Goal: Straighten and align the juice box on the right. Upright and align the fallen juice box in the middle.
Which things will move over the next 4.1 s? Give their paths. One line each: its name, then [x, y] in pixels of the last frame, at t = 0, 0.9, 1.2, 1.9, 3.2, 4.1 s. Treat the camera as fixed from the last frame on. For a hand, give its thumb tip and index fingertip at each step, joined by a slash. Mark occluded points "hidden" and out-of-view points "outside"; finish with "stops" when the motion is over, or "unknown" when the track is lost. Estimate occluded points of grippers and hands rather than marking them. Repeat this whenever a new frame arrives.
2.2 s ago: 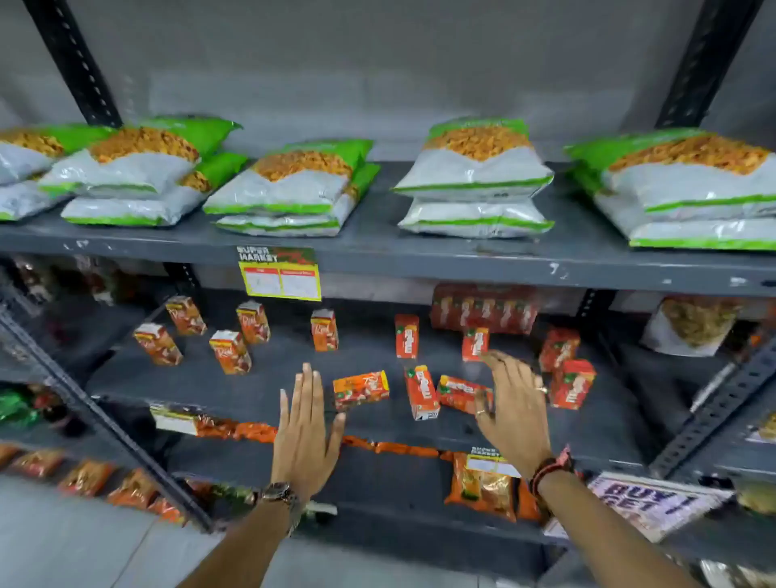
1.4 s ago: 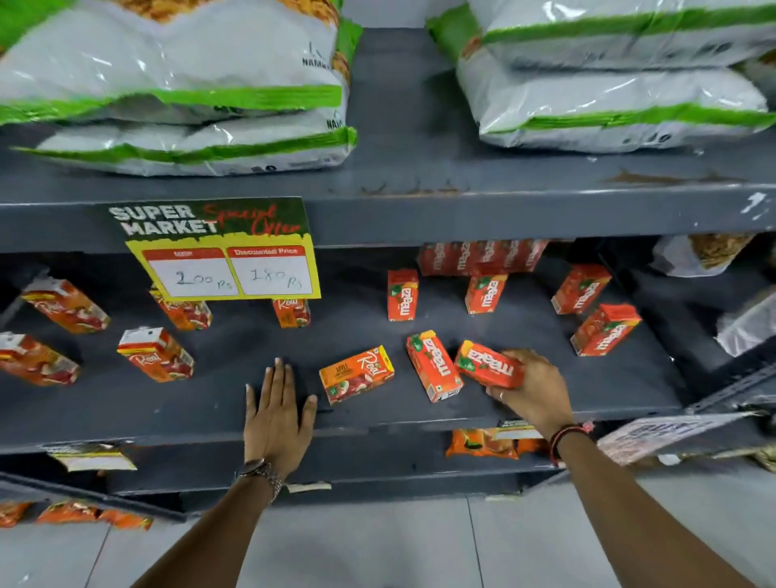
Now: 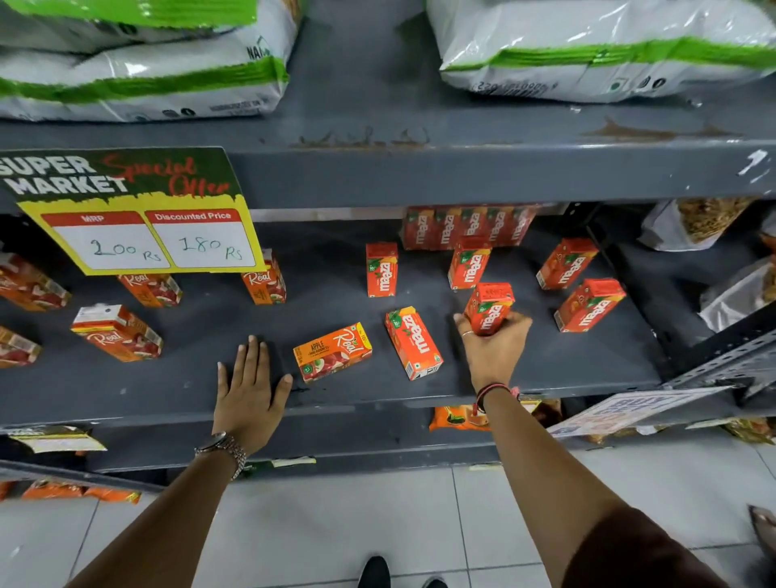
red Maaza juice box: [413, 342] [415, 342] [445, 304] [410, 322] [399, 319] [399, 319]
orange Real juice box: [332, 352] [332, 352] [332, 352] [332, 352] [339, 342] [284, 321]
left hand: [288, 373]/[261, 346] [284, 373]/[259, 342] [284, 374]/[259, 343] [288, 370]/[260, 340] [190, 395]/[193, 359] [195, 396]/[193, 356]
right hand: [457, 316]/[498, 316] [397, 360]/[430, 346] [406, 318]/[459, 315] [384, 331]/[421, 329] [301, 323]/[362, 362] [242, 340]/[302, 328]

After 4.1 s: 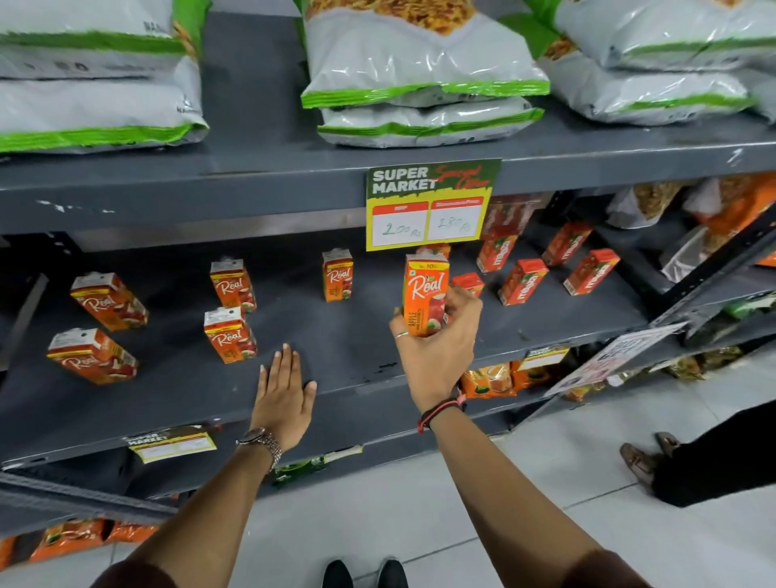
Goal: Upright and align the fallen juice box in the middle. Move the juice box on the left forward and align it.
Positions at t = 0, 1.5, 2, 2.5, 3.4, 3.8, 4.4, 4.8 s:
red Maaza juice box: [467, 286] [467, 286] [467, 286] [467, 286] [467, 286] [467, 286] [455, 297] [453, 297]
orange Real juice box: [426, 292] [352, 321] stops
left hand: [310, 380]/[291, 350] [284, 411]/[258, 381] [136, 388]/[70, 381] [125, 369]/[106, 368] [170, 398]/[117, 390] [384, 342]/[329, 325] [373, 328]/[340, 320] [372, 328]/[339, 321]
right hand: [393, 311]/[444, 294] [343, 356]/[374, 334] [214, 362]/[263, 330] [210, 349]/[243, 340] [399, 374]/[416, 355] [443, 317]/[479, 295] [438, 311]/[456, 306] [435, 314]/[456, 303]

